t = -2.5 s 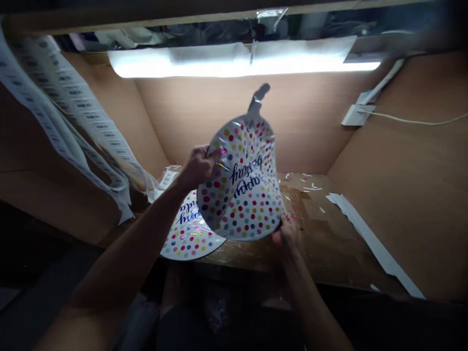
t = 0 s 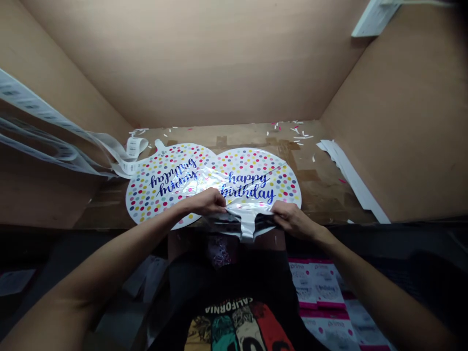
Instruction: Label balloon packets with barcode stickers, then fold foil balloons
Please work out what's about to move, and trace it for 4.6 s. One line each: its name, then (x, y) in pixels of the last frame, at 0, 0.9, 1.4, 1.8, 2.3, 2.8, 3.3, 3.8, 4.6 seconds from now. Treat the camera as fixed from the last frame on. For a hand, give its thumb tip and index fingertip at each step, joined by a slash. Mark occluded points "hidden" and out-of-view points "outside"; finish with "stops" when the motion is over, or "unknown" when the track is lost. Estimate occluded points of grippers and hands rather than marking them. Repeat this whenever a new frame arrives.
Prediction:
polka-dot birthday foil balloon: (250, 190) (246, 192) (246, 168) (249, 168) (270, 187) (271, 187) (250, 208) (260, 211) (242, 235)
left hand: (226, 214)/(222, 214) (216, 200)/(217, 197) (210, 161)/(210, 166) (231, 176)/(226, 164) (232, 171)/(226, 163) (242, 180)/(240, 182) (216, 220)/(221, 222) (249, 203)/(244, 197) (232, 201)/(233, 203)
right hand: (272, 216)/(277, 222) (257, 190)/(262, 193) (279, 163)/(283, 169) (278, 165)/(281, 167) (316, 193)/(320, 198) (302, 178)/(307, 158) (281, 223)/(272, 221) (282, 206)/(284, 209) (261, 204)/(263, 208)

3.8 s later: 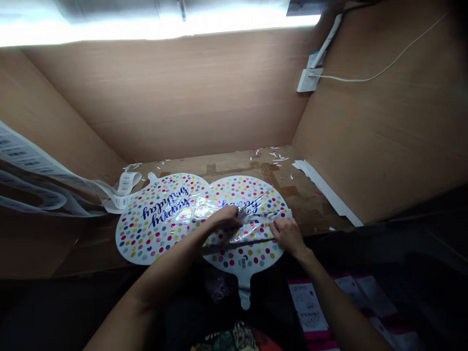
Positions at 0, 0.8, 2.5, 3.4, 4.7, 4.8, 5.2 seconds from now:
polka-dot birthday foil balloon: (252, 229) (238, 251) (297, 191) (306, 193) stops
polka-dot birthday foil balloon: hidden hidden (242, 222) (241, 217) (236, 217) (237, 216) (240, 208)
left hand: (242, 224)/(237, 219) (226, 222)/(227, 225) (224, 241)/(225, 242) (229, 237)/(226, 242) (220, 243)/(231, 233) (219, 243)/(229, 227) (206, 221)/(217, 203)
right hand: (272, 223)/(275, 226) (252, 222)/(255, 226) (317, 181)/(311, 183) (260, 244)/(262, 252) (243, 225)/(248, 232) (243, 234)/(246, 232) (272, 222)/(264, 222)

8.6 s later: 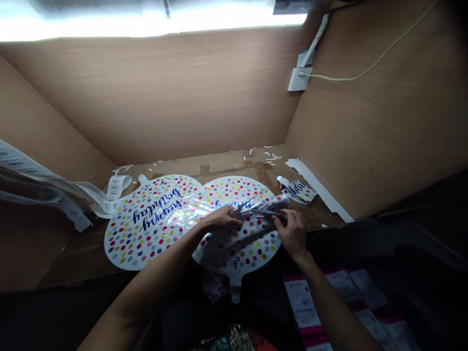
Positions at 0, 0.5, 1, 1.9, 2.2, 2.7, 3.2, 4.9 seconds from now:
polka-dot birthday foil balloon: (252, 214) (251, 258) (230, 238) (289, 198) (300, 190) stops
left hand: (243, 224)/(239, 223) (230, 226)/(229, 228) (230, 240)/(228, 240) (222, 246)/(222, 248) (226, 250)/(228, 247) (231, 245)/(225, 244) (227, 225)/(218, 235) (197, 200)/(196, 202)
right hand: (274, 215)/(277, 213) (252, 225)/(253, 227) (243, 236)/(238, 227) unknown

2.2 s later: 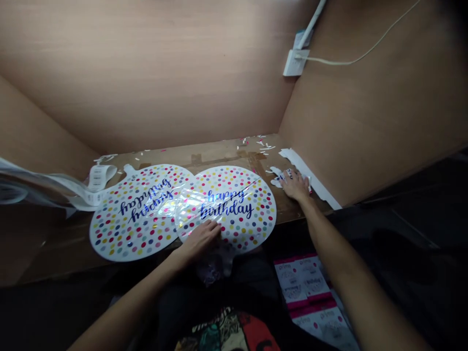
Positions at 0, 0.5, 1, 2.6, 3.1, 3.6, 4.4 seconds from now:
polka-dot birthday foil balloon: (228, 208) (228, 209) (227, 208) (224, 201) (237, 191) (247, 219) (228, 229)
left hand: (218, 241)/(220, 239) (223, 237)/(217, 236) (219, 217)/(210, 227) (187, 193)/(187, 195) (208, 195)/(201, 185) (230, 209)/(223, 200) (196, 244)/(200, 245)
right hand: (281, 181)/(285, 174) (239, 234)/(244, 237) (237, 230)/(234, 228) (260, 192)/(259, 196) (273, 188)/(277, 192) (284, 218)/(293, 220) (256, 238)/(251, 238)

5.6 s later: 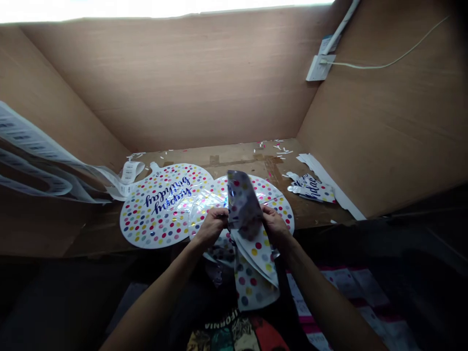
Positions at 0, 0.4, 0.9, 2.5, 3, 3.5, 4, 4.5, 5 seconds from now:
polka-dot birthday foil balloon: (250, 232) (243, 231) (255, 255) (315, 190) stops
polka-dot birthday foil balloon: hidden hidden (243, 207) (238, 202) (240, 191) (239, 185) (235, 186) (251, 184) (259, 215)
left hand: (237, 218)/(232, 222) (241, 235)/(239, 235) (234, 228)/(240, 231) unknown
right hand: (255, 215)/(257, 215) (261, 208)/(257, 206) (256, 232)/(259, 234) (261, 226)/(267, 233) (266, 192)/(268, 194) (269, 182)/(274, 188) (270, 182)/(273, 185) (288, 175)/(292, 179) (300, 217)/(306, 221)

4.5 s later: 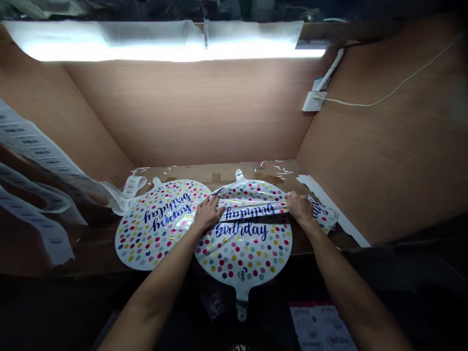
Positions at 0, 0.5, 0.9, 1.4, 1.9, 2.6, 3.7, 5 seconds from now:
polka-dot birthday foil balloon: (252, 203) (260, 237) (259, 218) (244, 232) (260, 232) (249, 262) (292, 213) (312, 214)
left hand: (223, 207)/(219, 198) (244, 225)/(237, 214) (236, 212)/(236, 215) (217, 246)/(219, 249) (248, 234)/(244, 233) (237, 237)/(241, 243) (236, 238)/(229, 248) (228, 231)/(223, 238)
right hand: (289, 196)/(293, 199) (303, 240)/(310, 245) (289, 213)/(289, 198) (273, 252)/(270, 255) (278, 234)/(283, 233) (266, 240)/(261, 241) (298, 206)/(294, 208) (260, 247)/(254, 236)

